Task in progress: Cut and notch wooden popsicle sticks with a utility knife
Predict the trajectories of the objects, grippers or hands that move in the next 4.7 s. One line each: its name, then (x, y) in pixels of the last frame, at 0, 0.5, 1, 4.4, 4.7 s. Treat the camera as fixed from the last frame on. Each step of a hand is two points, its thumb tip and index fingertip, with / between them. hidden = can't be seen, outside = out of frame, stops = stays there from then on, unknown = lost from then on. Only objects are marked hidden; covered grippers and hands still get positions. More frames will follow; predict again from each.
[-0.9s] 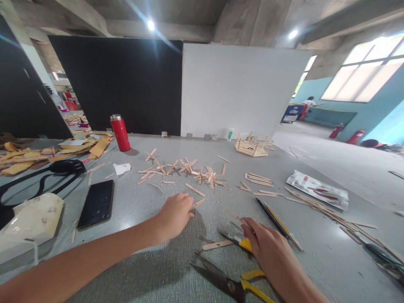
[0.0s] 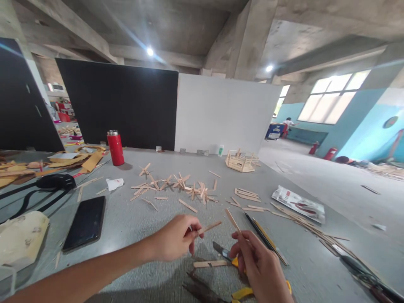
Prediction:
marked wooden popsicle stick: (207, 228) (224, 245) (223, 250) (221, 265) (215, 261)
notched wooden popsicle stick: (235, 224) (233, 230) (233, 232) hidden (235, 269)
left hand: (195, 232)/(201, 238) (211, 259)/(219, 272) (211, 265)/(210, 283) (225, 263)/(235, 272) (229, 262)/(231, 261)
right hand: (237, 237)/(231, 241) (241, 251)/(233, 240) (242, 253)/(233, 237) unknown

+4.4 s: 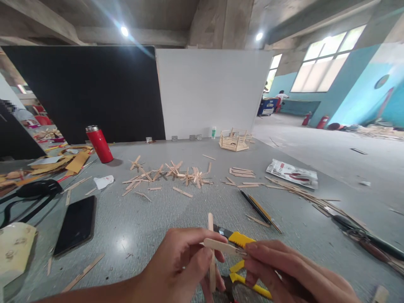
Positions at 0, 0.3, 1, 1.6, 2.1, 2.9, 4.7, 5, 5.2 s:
marked wooden popsicle stick: (211, 248) (205, 245) (127, 160) (149, 170) (150, 175) (154, 186) (130, 189) (127, 184) (116, 164)
notched wooden popsicle stick: hidden (225, 249) (220, 222) (208, 237) (208, 238) (205, 241) hidden hidden hidden
wooden popsicle stick: (182, 192) (182, 192) (182, 192) (182, 192) (180, 193) (168, 213) (152, 212) (151, 203) (142, 174)
left hand: (214, 246)/(227, 252) (218, 244)/(223, 242) (133, 158)/(143, 160) (146, 175)/(154, 182) (182, 194)/(182, 187) (153, 211)/(148, 214) (134, 206)/(147, 209) (132, 199)/(133, 206) (124, 176)/(129, 179)

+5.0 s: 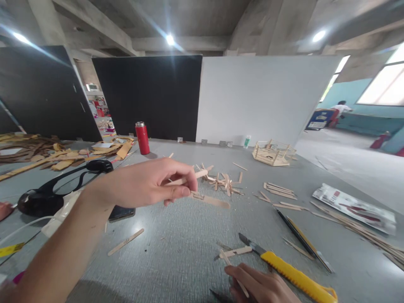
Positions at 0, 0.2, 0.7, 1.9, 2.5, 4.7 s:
large yellow utility knife: (290, 272) (290, 272) (290, 272) (273, 259) (344, 247) (311, 238)
marked wooden popsicle stick: (188, 178) (178, 160) (186, 179) (215, 199) (227, 209) (238, 239)
notched wooden popsicle stick: hidden hidden (230, 262) (187, 229) stops
wooden popsicle stick: (208, 199) (198, 172) (193, 193) (210, 210) stops
left hand: (193, 193)/(191, 198) (184, 172)/(185, 175) (185, 191)/(184, 192) (221, 197)/(215, 203) (225, 214)/(227, 217) (232, 237)/(236, 242)

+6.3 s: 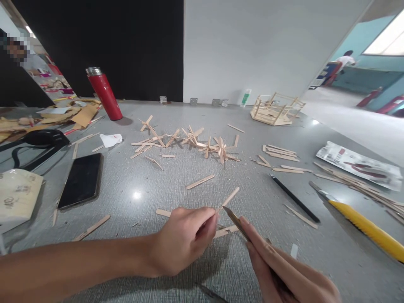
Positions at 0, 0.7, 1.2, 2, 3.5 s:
slim metal craft knife: (243, 231) (242, 231) (240, 229) (250, 222) (264, 247)
marked wooden popsicle stick: (225, 204) (222, 204) (221, 203) (234, 204) (257, 243)
left hand: (215, 222)/(206, 236) (214, 220)/(204, 235) (214, 222)/(209, 237) (233, 221)/(222, 238) (262, 258)/(248, 296)
right hand: (259, 255)/(246, 220) (250, 253)/(237, 218) (244, 248)/(232, 217) (256, 235)/(238, 220) (258, 244)/(256, 263)

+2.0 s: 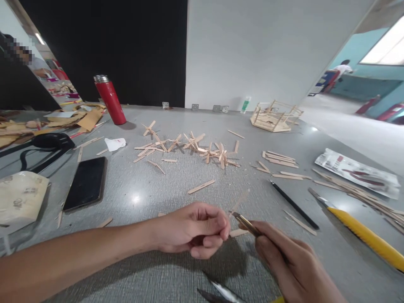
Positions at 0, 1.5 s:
slim metal craft knife: (249, 227) (263, 251)
marked wooden popsicle stick: (234, 209) (255, 247)
left hand: (233, 225)/(222, 241) (259, 260)/(247, 297)
right hand: (255, 240)/(237, 225) (257, 248)/(255, 267)

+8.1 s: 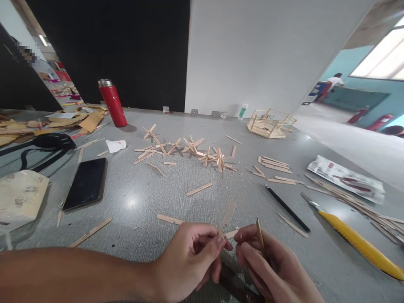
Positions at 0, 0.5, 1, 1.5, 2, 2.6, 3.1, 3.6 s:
slim metal craft knife: hidden (286, 238) (257, 229) (234, 231) (234, 230) (231, 229) (225, 219) (225, 224)
marked wooden popsicle stick: (225, 226) (232, 232) (202, 204) (214, 200) (218, 205) (220, 207) (217, 209) (216, 215)
left hand: (227, 236)/(230, 257) (232, 245)/(233, 252) (215, 205)/(218, 219) (212, 204)/(207, 223) (214, 211)/(205, 223) (215, 214)/(208, 226) (211, 210)/(204, 225) (213, 216)/(200, 231)

